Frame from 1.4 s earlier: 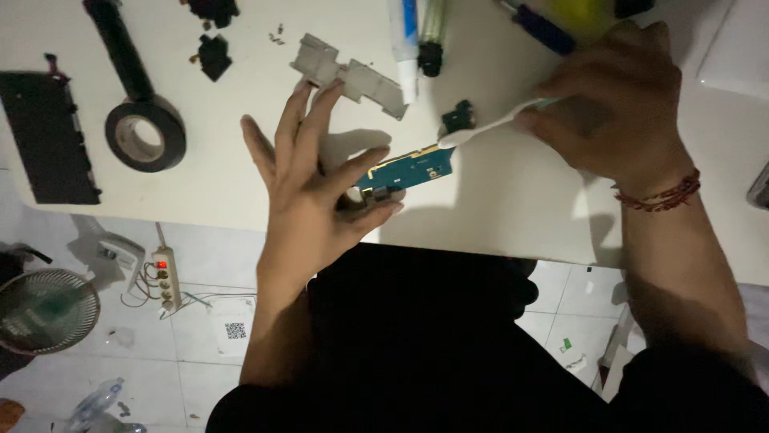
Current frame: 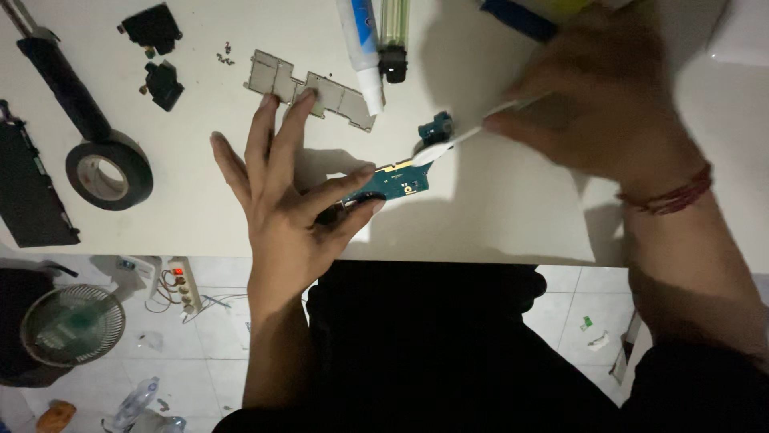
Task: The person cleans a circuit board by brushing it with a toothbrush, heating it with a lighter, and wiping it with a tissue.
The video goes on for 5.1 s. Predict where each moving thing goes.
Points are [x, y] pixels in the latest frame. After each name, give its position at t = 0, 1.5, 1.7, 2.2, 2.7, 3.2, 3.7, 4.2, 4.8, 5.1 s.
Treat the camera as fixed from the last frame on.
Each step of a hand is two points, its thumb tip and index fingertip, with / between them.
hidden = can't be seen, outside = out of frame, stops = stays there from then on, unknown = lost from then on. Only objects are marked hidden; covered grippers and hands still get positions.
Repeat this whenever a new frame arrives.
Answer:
blue-green circuit board: [387, 184] [385, 183] [384, 185] [383, 191] [379, 196] [381, 186] [375, 193] [368, 202] [364, 212] [359, 211]
white toothbrush: [493, 120] [464, 159] [504, 133] [495, 171] [536, 172] [505, 191] [439, 221] [427, 237] [310, 241] [293, 239]
left hand: [384, 209]/[368, 179] [383, 214]/[370, 178] [384, 215]/[368, 180] [382, 217]/[366, 183] [376, 229]/[352, 175] [360, 220]/[349, 187] [361, 223]/[346, 190] [333, 240]/[279, 159] [338, 237]/[264, 149] [337, 235]/[259, 146]
right hand: [497, 133]/[525, 110] [458, 182]/[478, 154] [501, 141]/[527, 115] [501, 144]/[522, 121] [534, 100]/[560, 89] [500, 128]/[527, 115] [471, 172]/[494, 154] [500, 156]/[516, 151] [419, 171]/[435, 163] [410, 162]/[426, 154]

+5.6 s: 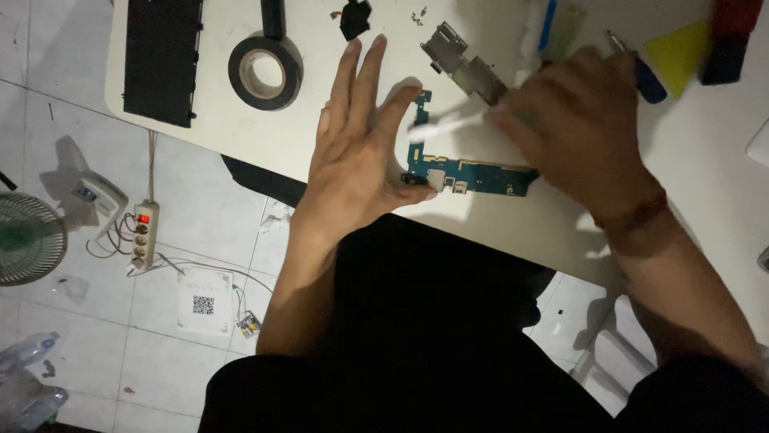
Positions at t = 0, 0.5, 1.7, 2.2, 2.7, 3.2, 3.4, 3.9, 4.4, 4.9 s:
blue-green circuit board: [475, 176] [480, 175] [467, 174] [465, 162] [490, 129] [513, 132] [515, 130] [515, 177] [467, 97] [473, 102]
white toothbrush: [483, 117] [493, 82] [652, 160] stops
translucent yellow-green lighter: [566, 32] hidden [530, 53] [546, 39] [633, 102] [674, 113] [678, 112] [712, 98] [623, 67] [554, 109]
left hand: [426, 198]/[417, 92] [433, 196]/[418, 87] [422, 196]/[438, 158] [421, 191]/[428, 162] [439, 159]/[433, 133] [461, 158]/[466, 141] [464, 156]/[469, 138] [476, 191]/[494, 183] [455, 145]/[450, 114] [447, 123]/[482, 120]
right hand: [497, 121]/[517, 115] [502, 85]/[529, 84] [549, 52]/[534, 34] [555, 62]/[553, 50] [580, 123]/[590, 129] [583, 114]/[616, 131] [584, 112]/[622, 133] [588, 125]/[645, 131] [581, 77]/[582, 86] [557, 91]/[548, 138]

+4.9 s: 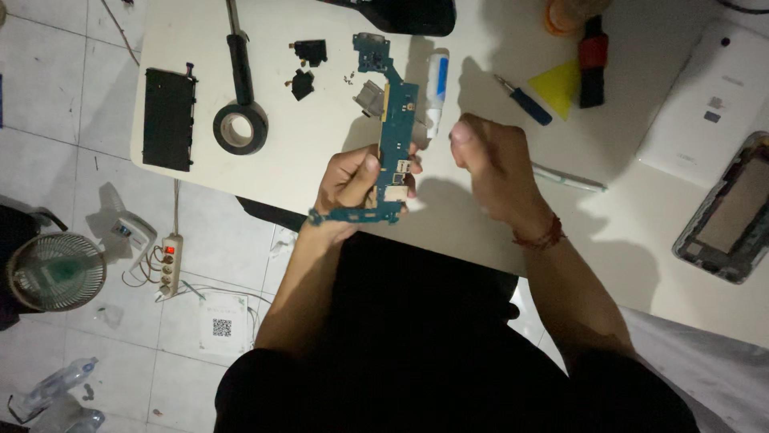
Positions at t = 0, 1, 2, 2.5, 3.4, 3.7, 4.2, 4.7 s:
blue-green circuit board: [396, 138] [431, 130] [442, 134] [444, 124] [450, 126] [457, 130] [467, 134] [469, 138]
translucent yellow-green lighter: [458, 140] [453, 151] [461, 149] [464, 131] [471, 140] [477, 148] [484, 154] [484, 157]
left hand: [374, 155]/[410, 151] [426, 174]/[420, 142] [435, 174]/[433, 141] [428, 163]/[434, 159] [436, 163]/[436, 135] [447, 165]/[440, 135] [455, 172]/[451, 138] [457, 172]/[454, 140]
right hand: [458, 126]/[466, 162] [460, 128]/[455, 158] [467, 130]/[458, 159] [478, 116]/[473, 146] [479, 116]/[467, 139] [483, 119]/[467, 145] [487, 123]/[478, 155] [486, 129]/[479, 148]

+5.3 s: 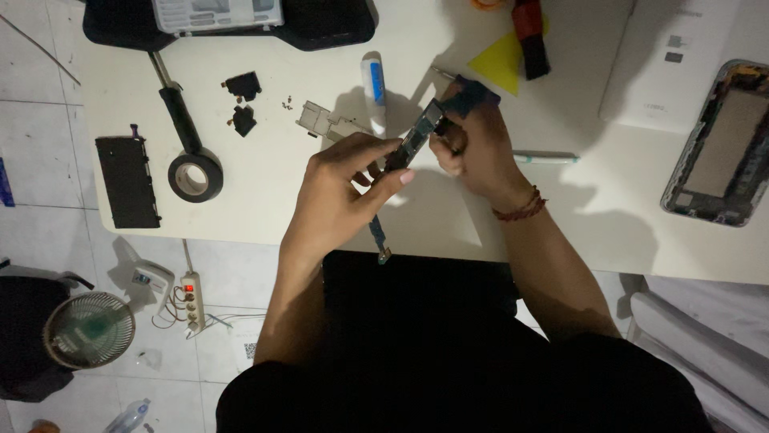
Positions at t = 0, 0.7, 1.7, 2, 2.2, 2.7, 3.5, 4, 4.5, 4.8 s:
blue-green circuit board: [415, 137] [412, 140] [400, 129] [402, 133] [403, 136] [400, 153] [396, 142] [402, 141] [393, 125] [392, 116]
translucent yellow-green lighter: [451, 133] [464, 129] [459, 130] [463, 130] [458, 127] [436, 143] [420, 160] [428, 153] [416, 159] [413, 164]
left hand: [408, 176]/[401, 141] [404, 177]/[396, 146] [393, 167]/[382, 139] [396, 172]/[388, 142] [396, 172]/[392, 147] [388, 172]/[396, 183] [384, 169]/[391, 166] [389, 173]/[395, 146] [389, 162]/[387, 132] [391, 163]/[388, 130]
right hand: [449, 98]/[445, 129] [472, 89]/[462, 110] [461, 97]/[453, 116] [468, 97]/[461, 114] [467, 100]/[458, 114] [437, 114]/[434, 122] [420, 137]/[427, 155] [424, 128]/[429, 138] [418, 134]/[422, 152] [410, 140]/[415, 157]

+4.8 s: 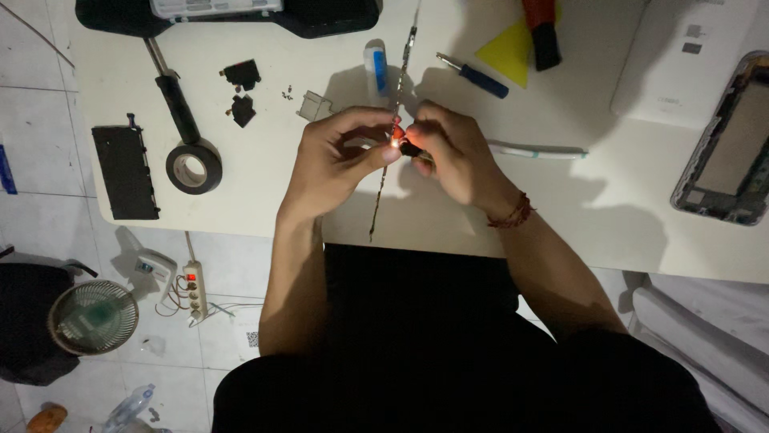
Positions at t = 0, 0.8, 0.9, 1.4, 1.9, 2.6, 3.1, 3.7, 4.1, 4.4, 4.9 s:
blue-green circuit board: [398, 102] [364, 108] [361, 108] [356, 114] [356, 117] [361, 132] [369, 137] [324, 146] [324, 157] [355, 164] [398, 145]
white toothbrush: [514, 149] [514, 149] [514, 149] [514, 149] [514, 149] [514, 149] [514, 149] [514, 149] [514, 149] [514, 149] [530, 153]
translucent yellow-green lighter: [418, 153] [410, 158] [413, 155] [416, 152] [416, 151] [417, 147] [417, 147] [472, 73] [433, 119] [447, 108] [501, 102]
left hand: [396, 151]/[394, 117] [376, 141]/[373, 109] [377, 142]/[372, 109] [376, 149]/[372, 118] [378, 150]/[368, 115] [385, 165]/[379, 127] [388, 169]/[382, 132] [344, 174]/[340, 129] [346, 183]/[339, 141] [374, 195]/[372, 151] [406, 175]/[421, 148]
right hand: [416, 128]/[421, 145] [410, 136]/[412, 152] [414, 134]/[414, 149] [418, 131]/[422, 149] [417, 129]/[419, 148] [421, 125]/[429, 144] [421, 123]/[429, 146] [500, 72]/[494, 72] [455, 130]/[453, 110] [471, 122]/[462, 111] [528, 145]/[532, 135]

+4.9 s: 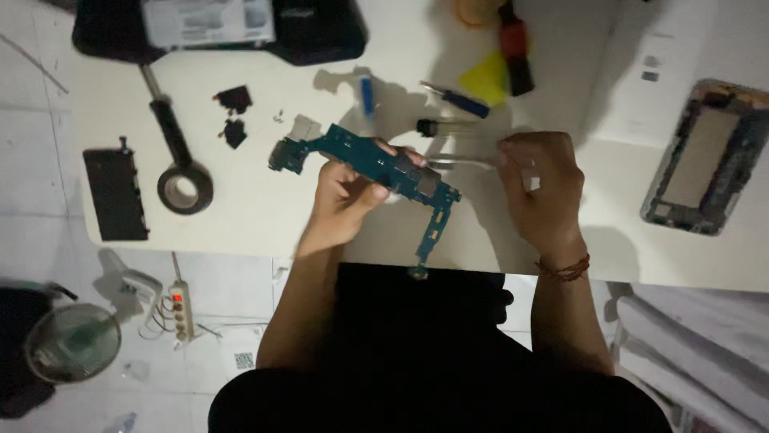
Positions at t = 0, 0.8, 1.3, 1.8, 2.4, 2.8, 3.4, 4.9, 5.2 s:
blue-green circuit board: [379, 162] [492, 155] [486, 157] [459, 146] [450, 145] [446, 146] [449, 152] [529, 170] [541, 166]
white toothbrush: [495, 165] [635, 165] [603, 203] [555, 191] [533, 201] [536, 197] [546, 176] [562, 167] [510, 137]
left hand: [388, 190]/[400, 165] [479, 180]/[504, 165] [467, 187]/[498, 182] [444, 176]/[480, 163] [437, 175]/[474, 164] [428, 181]/[464, 179] [441, 185]/[471, 171] [519, 191]/[541, 181] [531, 176]/[550, 166]
right hand: [502, 157]/[505, 147] [593, 198]/[600, 186] [578, 192]/[580, 190] [548, 182]/[557, 181] [531, 191]/[544, 185] [539, 184]/[548, 184] [543, 170]/[564, 163] [602, 181]/[630, 162] [613, 180]/[634, 171]

